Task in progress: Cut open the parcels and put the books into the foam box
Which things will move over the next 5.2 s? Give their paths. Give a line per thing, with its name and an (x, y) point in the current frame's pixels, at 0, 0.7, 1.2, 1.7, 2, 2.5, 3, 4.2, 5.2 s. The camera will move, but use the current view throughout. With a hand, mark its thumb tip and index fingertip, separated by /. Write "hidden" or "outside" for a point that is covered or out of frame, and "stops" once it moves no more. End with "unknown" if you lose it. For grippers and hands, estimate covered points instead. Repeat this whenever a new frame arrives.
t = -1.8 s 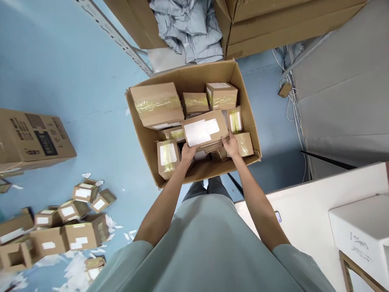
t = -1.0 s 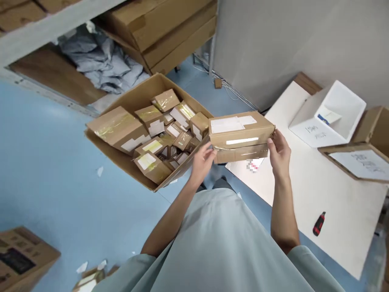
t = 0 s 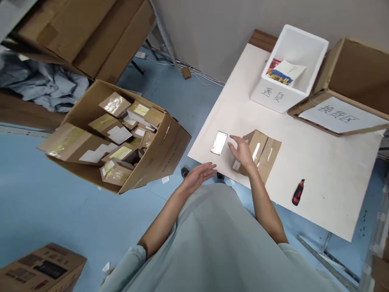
small cardboard parcel with yellow tape: (115, 172) (116, 174) (116, 171) (132, 122) (214, 135) (257, 153) stops
large cardboard parcel with yellow tape: (78, 146) (78, 146) (78, 146) (78, 146) (78, 146) (78, 146) (78, 146) (81, 144) (210, 134)
left hand: (209, 164)/(212, 164) (100, 174)/(98, 171) (101, 171)/(100, 168) unknown
right hand: (228, 142)/(227, 136) (119, 169)/(123, 166) (109, 165)/(116, 166) (122, 139)/(138, 129) (211, 157)/(221, 149) (256, 171)/(259, 168) (210, 151)/(211, 147) (86, 139)/(96, 131) (222, 167)/(227, 164)

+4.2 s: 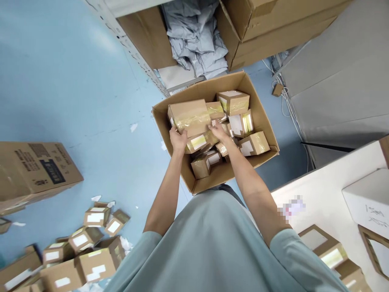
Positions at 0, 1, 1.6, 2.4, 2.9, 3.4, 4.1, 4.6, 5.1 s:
medium cardboard parcel with clear tape: (351, 277) (351, 277) (351, 277) hidden hidden hidden (375, 288) stops
large cardboard parcel with yellow tape: (190, 118) (371, 265) outside hidden hidden outside (358, 289) (347, 283) (343, 287)
right hand: (206, 125)/(210, 118) outside/(341, 276) outside unknown

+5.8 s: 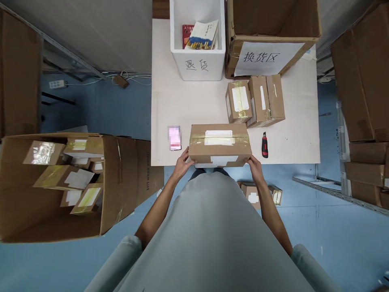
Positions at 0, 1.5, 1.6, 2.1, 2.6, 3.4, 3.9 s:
large cardboard parcel with yellow tape: (219, 144) (222, 146) (223, 146) (222, 144) (218, 144) (227, 138) (217, 142)
left hand: (197, 160)/(197, 153) (191, 149)/(194, 145) (191, 156)/(192, 148) (199, 161)/(199, 151) (196, 146)/(195, 141) (213, 168)/(213, 169) (187, 154)/(189, 149)
right hand: (245, 159)/(242, 153) (252, 147)/(248, 145) (250, 153)/(249, 149) (241, 160)/(241, 158) (241, 144)/(240, 145) (260, 154)/(256, 158) (240, 157)/(242, 155)

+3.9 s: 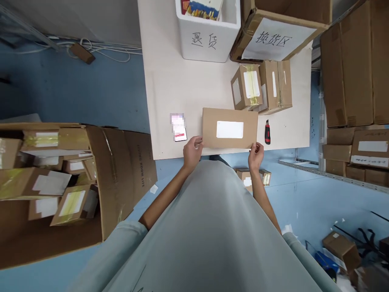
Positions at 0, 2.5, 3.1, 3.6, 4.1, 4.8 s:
medium cardboard parcel with clear tape: (275, 86) (283, 80) (280, 75) (281, 72) (280, 72) (284, 74)
small cardboard parcel with yellow tape: (247, 88) (245, 78) (240, 79) (236, 78) (251, 79) (255, 79)
large cardboard parcel with yellow tape: (230, 129) (240, 130) stops
left hand: (201, 142)/(202, 138) (253, 95)/(251, 87) (243, 93)/(233, 86) (249, 91)/(229, 78) (256, 86)/(244, 81) (222, 123)/(212, 123)
right hand: (255, 143)/(253, 141) (287, 97)/(281, 96) (287, 95)/(285, 94) (284, 94)/(284, 91) (284, 95)/(283, 91) (264, 130)/(265, 128)

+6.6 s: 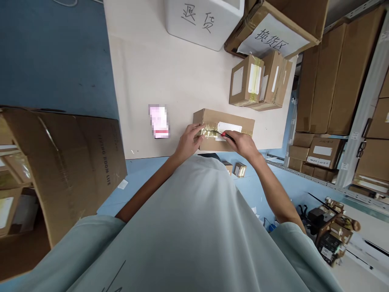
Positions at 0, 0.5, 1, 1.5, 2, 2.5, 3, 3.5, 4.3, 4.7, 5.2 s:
large cardboard parcel with yellow tape: (224, 131) (224, 131) (226, 129) (226, 130) (223, 131) (218, 132) (225, 133) (246, 132) (247, 133) stops
red and black utility knife: (226, 135) (214, 134) (214, 134) (258, 138) (252, 137) (250, 135) (257, 134) (271, 131) (239, 147) (236, 145) (235, 150)
left hand: (202, 135)/(206, 126) (202, 136)/(206, 125) (202, 135)/(204, 124) (203, 133)/(201, 123) (215, 133)/(207, 122) (218, 130)/(201, 114) (213, 131)/(203, 115) unknown
right hand: (223, 137)/(222, 135) (213, 135)/(215, 132) (218, 134)/(214, 131) (256, 138)/(250, 136) (250, 136)/(244, 135) (250, 132)/(243, 135) (258, 130)/(249, 132) (272, 130)/(264, 130) (239, 151)/(235, 141) (238, 152)/(235, 142) (240, 165)/(234, 150)

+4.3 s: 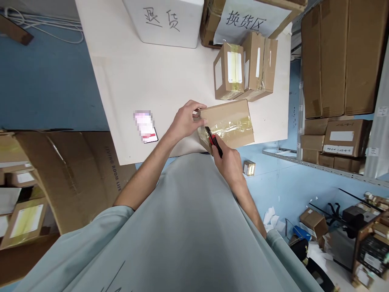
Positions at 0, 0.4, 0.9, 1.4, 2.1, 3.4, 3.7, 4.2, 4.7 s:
large cardboard parcel with yellow tape: (226, 126) (226, 126) (227, 129) (236, 122) (239, 117) (234, 121) (234, 121) (233, 122) (218, 123)
red and black utility knife: (215, 142) (210, 140) (210, 145) (232, 160) (270, 126) (260, 139) (264, 137) (258, 139) (258, 127)
left hand: (206, 121)/(208, 110) (205, 122)/(207, 110) (205, 124)/(206, 113) (219, 117)/(210, 106) (255, 119)/(257, 112) (253, 125)/(257, 116) (254, 125)/(256, 117) (250, 126)/(254, 117) (217, 133)/(218, 118)
right hand: (215, 147)/(214, 136) (214, 148)/(213, 137) (220, 162)/(215, 146) (237, 165)/(232, 156) (271, 128)/(263, 132) (264, 144)/(262, 140) (267, 139)/(264, 134) (262, 143)/(259, 140) (259, 124)/(253, 128)

